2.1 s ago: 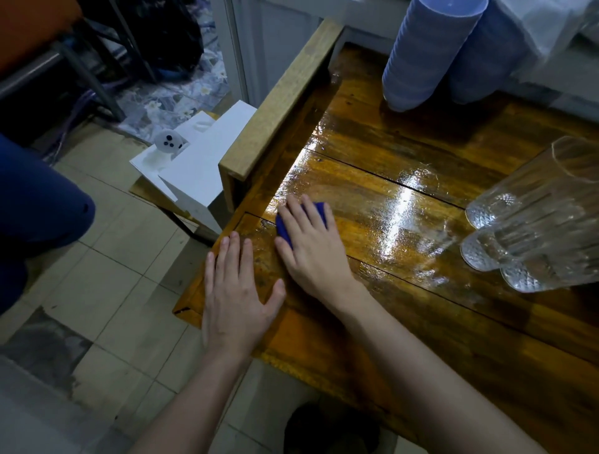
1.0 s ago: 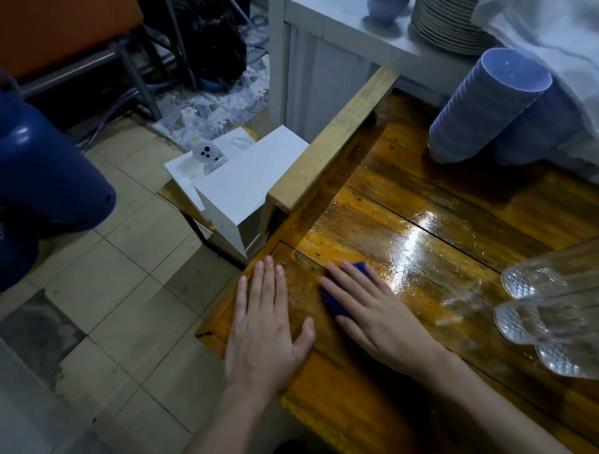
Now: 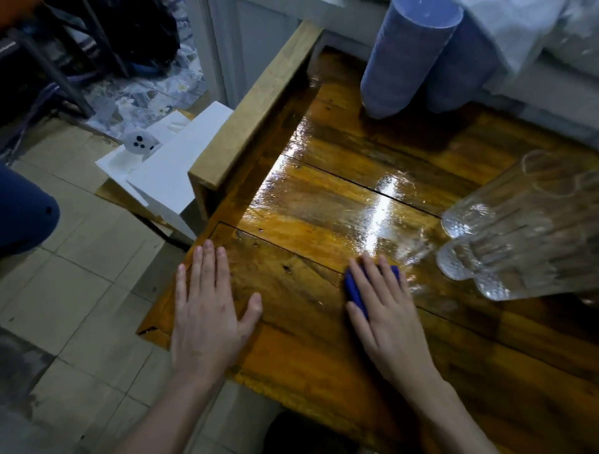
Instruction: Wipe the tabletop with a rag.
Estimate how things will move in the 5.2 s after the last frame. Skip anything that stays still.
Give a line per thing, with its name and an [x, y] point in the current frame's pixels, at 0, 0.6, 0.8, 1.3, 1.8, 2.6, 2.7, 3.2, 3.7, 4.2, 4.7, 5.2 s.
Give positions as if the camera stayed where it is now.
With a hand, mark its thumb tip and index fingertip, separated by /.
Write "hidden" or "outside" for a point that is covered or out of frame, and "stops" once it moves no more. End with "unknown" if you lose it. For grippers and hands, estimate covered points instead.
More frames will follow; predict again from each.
blue rag: [369, 286] [300, 232] [320, 278] [271, 212] [343, 233] [371, 278] [335, 270] [449, 378] [415, 330] [567, 400] [419, 385] [597, 396]
left hand: [256, 290]/[220, 249] [255, 290]/[219, 248] [256, 289]/[218, 248] [255, 289]/[220, 249] [254, 288]/[218, 248] [258, 289]/[219, 247] [258, 291]/[220, 249] [347, 320]/[337, 277] [356, 322]/[344, 279] stops
right hand: [352, 299]/[356, 261] [283, 254]/[286, 219] [306, 296]/[309, 256] [252, 225]/[254, 196] [318, 237]/[331, 208] [341, 283]/[356, 251] [314, 281]/[328, 247] [433, 387]/[443, 346] [390, 337]/[410, 301] [544, 396]/[559, 362] [401, 410]/[410, 359] [549, 370]/[582, 356]

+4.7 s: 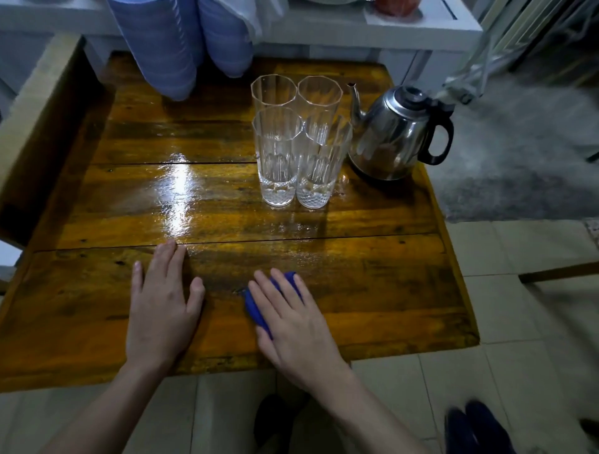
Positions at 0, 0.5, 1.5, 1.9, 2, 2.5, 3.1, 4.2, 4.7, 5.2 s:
blue rag: [270, 301] [402, 241] [251, 271] [274, 268] [257, 253] [183, 279] [141, 220] [217, 253] [167, 286] [269, 249]
left hand: [198, 277]/[181, 247] [197, 276]/[179, 246] [196, 276]/[179, 246] [155, 294]/[142, 257] [151, 293]/[136, 257] [122, 288]/[99, 264] [124, 288]/[101, 263] [121, 286]/[101, 263] [121, 287]/[100, 263] [171, 276]/[155, 254]
right hand: [259, 327]/[257, 284] [366, 240]/[389, 218] [224, 290]/[240, 248] [249, 283]/[259, 241] [233, 268]/[247, 229] [177, 305]/[167, 265] [124, 242]/[125, 206] [203, 276]/[206, 238] [158, 320]/[158, 276] [250, 263]/[261, 230]

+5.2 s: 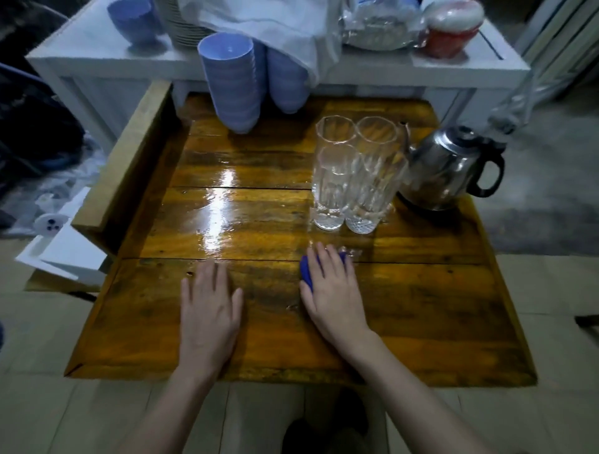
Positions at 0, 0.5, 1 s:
blue rag: [321, 270] [384, 328] [429, 310]
left hand: [235, 288]/[220, 267] [288, 300]/[282, 275] [383, 303]/[375, 274]
right hand: [303, 281]/[313, 251] [375, 342]/[380, 302] [414, 325]/[418, 288]

